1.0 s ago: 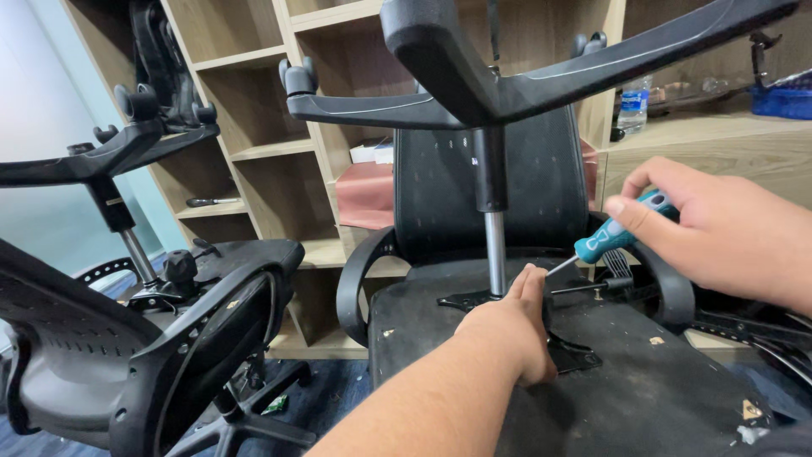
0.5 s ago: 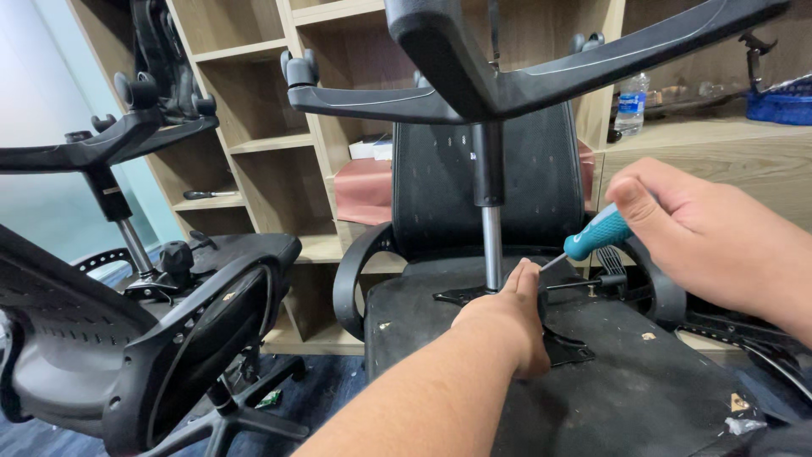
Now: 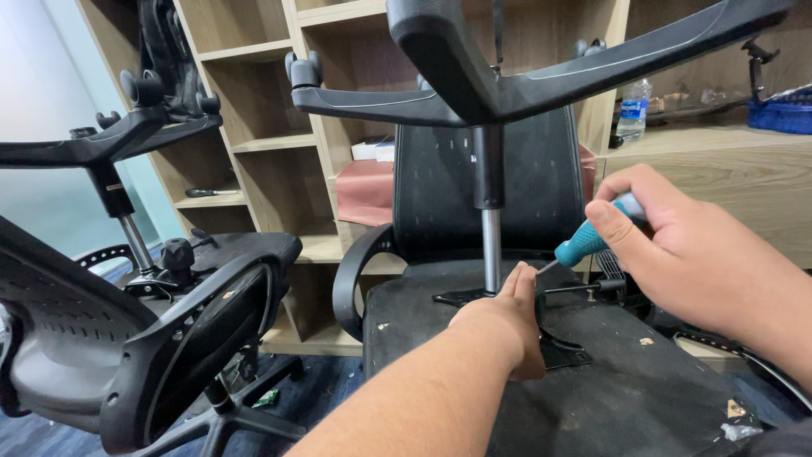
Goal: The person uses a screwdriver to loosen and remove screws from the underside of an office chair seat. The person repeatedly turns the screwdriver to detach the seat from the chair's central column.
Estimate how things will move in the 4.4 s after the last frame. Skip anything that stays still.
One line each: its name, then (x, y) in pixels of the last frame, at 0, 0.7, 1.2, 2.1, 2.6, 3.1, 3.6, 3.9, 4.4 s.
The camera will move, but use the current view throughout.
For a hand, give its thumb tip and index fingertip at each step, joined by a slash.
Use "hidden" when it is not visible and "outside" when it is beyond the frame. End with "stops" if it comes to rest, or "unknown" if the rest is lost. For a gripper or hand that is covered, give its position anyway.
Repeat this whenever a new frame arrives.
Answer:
right hand: (607, 227)/(617, 216) (602, 231)/(596, 203) (602, 230)/(599, 222) (598, 228)/(594, 215) (608, 230)/(603, 207) (595, 223)/(595, 193) (603, 217)/(602, 188) (612, 221)/(612, 212) (603, 232)/(591, 210)

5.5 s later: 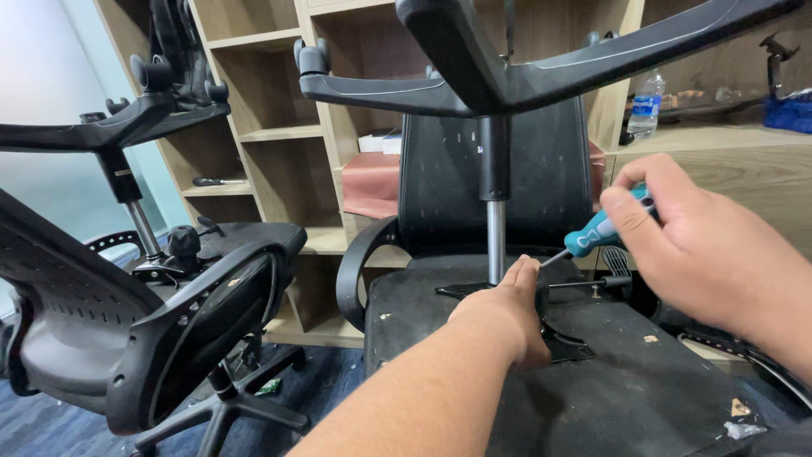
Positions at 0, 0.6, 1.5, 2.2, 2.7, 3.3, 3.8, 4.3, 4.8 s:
left hand: (531, 353)/(523, 259) (531, 353)/(525, 258) (536, 356)/(524, 259) (528, 350)/(522, 257) (520, 353)/(520, 259) (515, 355)/(525, 258) (516, 360)/(525, 263) (516, 359)/(524, 259) (509, 351)/(521, 262)
right hand: (617, 203)/(622, 193) (618, 214)/(618, 206) (616, 211)/(625, 204) (611, 219)/(605, 206) (609, 217)/(591, 179) (618, 217)/(609, 198) (609, 214)/(615, 200) (606, 212)/(611, 207) (609, 212)/(605, 182)

